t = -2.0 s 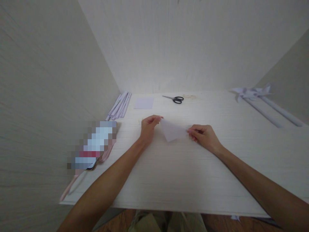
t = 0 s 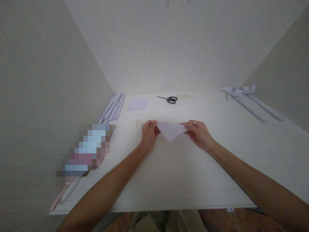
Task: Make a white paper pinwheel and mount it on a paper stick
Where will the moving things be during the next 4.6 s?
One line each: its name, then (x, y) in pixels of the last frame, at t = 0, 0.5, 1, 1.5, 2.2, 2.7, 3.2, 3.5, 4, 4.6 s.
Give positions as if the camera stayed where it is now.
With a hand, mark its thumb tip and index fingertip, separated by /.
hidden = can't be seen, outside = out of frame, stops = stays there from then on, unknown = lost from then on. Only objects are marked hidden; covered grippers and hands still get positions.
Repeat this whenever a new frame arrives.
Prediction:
white square paper sheet: (170, 131) (181, 141) (182, 141) (183, 142) (183, 142) (183, 145) (186, 141) (206, 126) (185, 148) (192, 138)
left hand: (158, 119)/(156, 124) (177, 133)/(174, 140) (178, 134)/(174, 141) (179, 135)/(174, 142) (179, 135)/(175, 142) (179, 133)/(175, 141) (181, 134)/(176, 142) (178, 136)/(175, 144) (181, 134)/(175, 144) (184, 140)/(176, 149)
right hand: (184, 125)/(191, 130) (185, 122)/(191, 127) (181, 126)/(185, 131) (185, 122)/(181, 132) (187, 121)/(185, 127) (181, 126)/(189, 135) (186, 122)/(194, 132) (209, 108)/(214, 119) (182, 127)/(191, 136) (191, 119)/(198, 129)

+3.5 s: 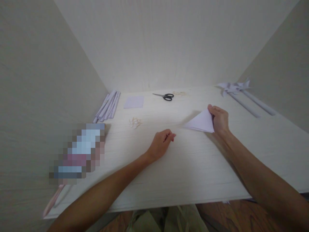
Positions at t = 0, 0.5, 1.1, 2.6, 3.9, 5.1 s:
white square paper sheet: (202, 122) (182, 145) (189, 135) (188, 127) (183, 135) (202, 122)
left hand: (175, 133)/(172, 141) (178, 131)/(172, 141) (181, 137)/(173, 146) (174, 130)/(169, 140) (175, 132)/(170, 140) (170, 132)/(167, 141)
right hand: (205, 103)/(210, 115) (179, 123)/(188, 133) (188, 116)/(195, 125) (189, 110)/(195, 118) (179, 119)/(181, 123) (202, 106)/(210, 113)

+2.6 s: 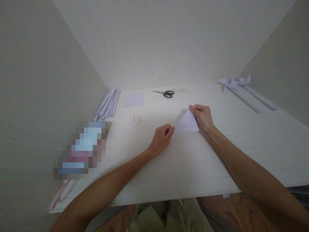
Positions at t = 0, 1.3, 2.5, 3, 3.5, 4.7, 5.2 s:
white square paper sheet: (188, 123) (183, 131) (203, 118) (176, 144) (193, 120) (182, 135) (172, 123)
left hand: (174, 127)/(169, 137) (175, 128)/(170, 137) (170, 128)/(167, 138) (175, 127)/(171, 135) (173, 128)/(170, 137) (176, 131)/(172, 138) (165, 122)/(164, 130)
right hand: (189, 106)/(195, 114) (179, 116)/(181, 119) (202, 102)/(211, 110) (173, 122)/(181, 129) (198, 103)/(205, 111) (191, 109)/(197, 113) (178, 123)/(180, 126)

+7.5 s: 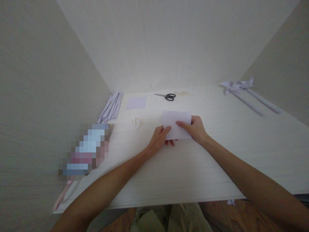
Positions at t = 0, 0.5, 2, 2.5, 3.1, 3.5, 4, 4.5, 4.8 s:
white square paper sheet: (177, 125) (176, 121) (178, 124) (174, 119) (172, 120) (167, 127) (168, 124) (170, 124) (172, 127)
left hand: (171, 126)/(174, 134) (174, 127)/(177, 134) (177, 135)/(175, 133) (163, 119)/(161, 124) (159, 117)/(158, 119) (156, 115)/(156, 117) (163, 117)/(164, 114) (169, 123)/(165, 113) (171, 126)/(166, 113)
right hand: (177, 122)/(178, 123) (175, 125)/(178, 128) (184, 116)/(188, 119) (183, 117)/(186, 121) (183, 120)/(180, 116) (182, 125)/(176, 124) (183, 129)/(174, 129) (177, 140)/(172, 135) (181, 122)/(182, 129)

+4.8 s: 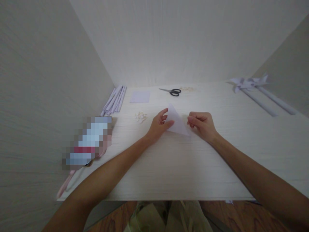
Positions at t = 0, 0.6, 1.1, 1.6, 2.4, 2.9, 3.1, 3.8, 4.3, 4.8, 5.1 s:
white square paper sheet: (176, 123) (180, 125) (179, 124) (179, 127) (180, 129) (180, 129) (180, 131) (181, 132) (181, 133) (181, 132) (176, 127)
left hand: (175, 122)/(171, 109) (180, 127)/(176, 111) (178, 124)/(175, 110) (178, 126)/(178, 112) (178, 127)/(179, 113) (178, 128)/(179, 114) (179, 129)/(180, 115) (180, 130)/(182, 115) (180, 130)/(183, 116) (181, 131)/(183, 117) (175, 123)/(173, 112)
right hand: (186, 119)/(187, 126) (180, 119)/(181, 123) (179, 118)/(182, 123) (181, 116)/(183, 121) (180, 119)/(181, 121) (180, 118)/(182, 120) (183, 114)/(185, 117) (185, 114)/(188, 116) (186, 113)/(188, 115) (187, 112)/(191, 116) (187, 112)/(191, 117)

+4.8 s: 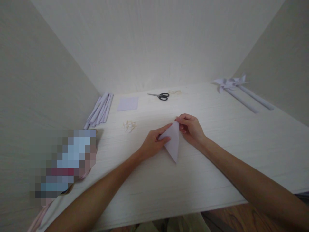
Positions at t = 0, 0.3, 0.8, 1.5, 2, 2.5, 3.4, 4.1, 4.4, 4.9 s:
white square paper sheet: (171, 140) (166, 134) (164, 134) (163, 117) (164, 117) (164, 115) (163, 116) (163, 116) (163, 116) (162, 113)
left hand: (171, 138)/(172, 123) (165, 131)/(162, 119) (165, 130)/(162, 120) (151, 117)/(151, 112) (149, 113)/(150, 113) (148, 109)/(151, 108) (148, 108)/(151, 108) (147, 108)/(151, 109) (147, 108)/(151, 109) (146, 108)/(149, 112)
right hand: (176, 118)/(180, 122) (175, 119)/(180, 123) (178, 129)/(182, 133) (174, 126)/(178, 130) (172, 129)/(177, 133) (171, 127)/(175, 132) (170, 128)/(174, 131) (170, 128)/(175, 132) (170, 128)/(174, 132) (170, 127)/(179, 130)

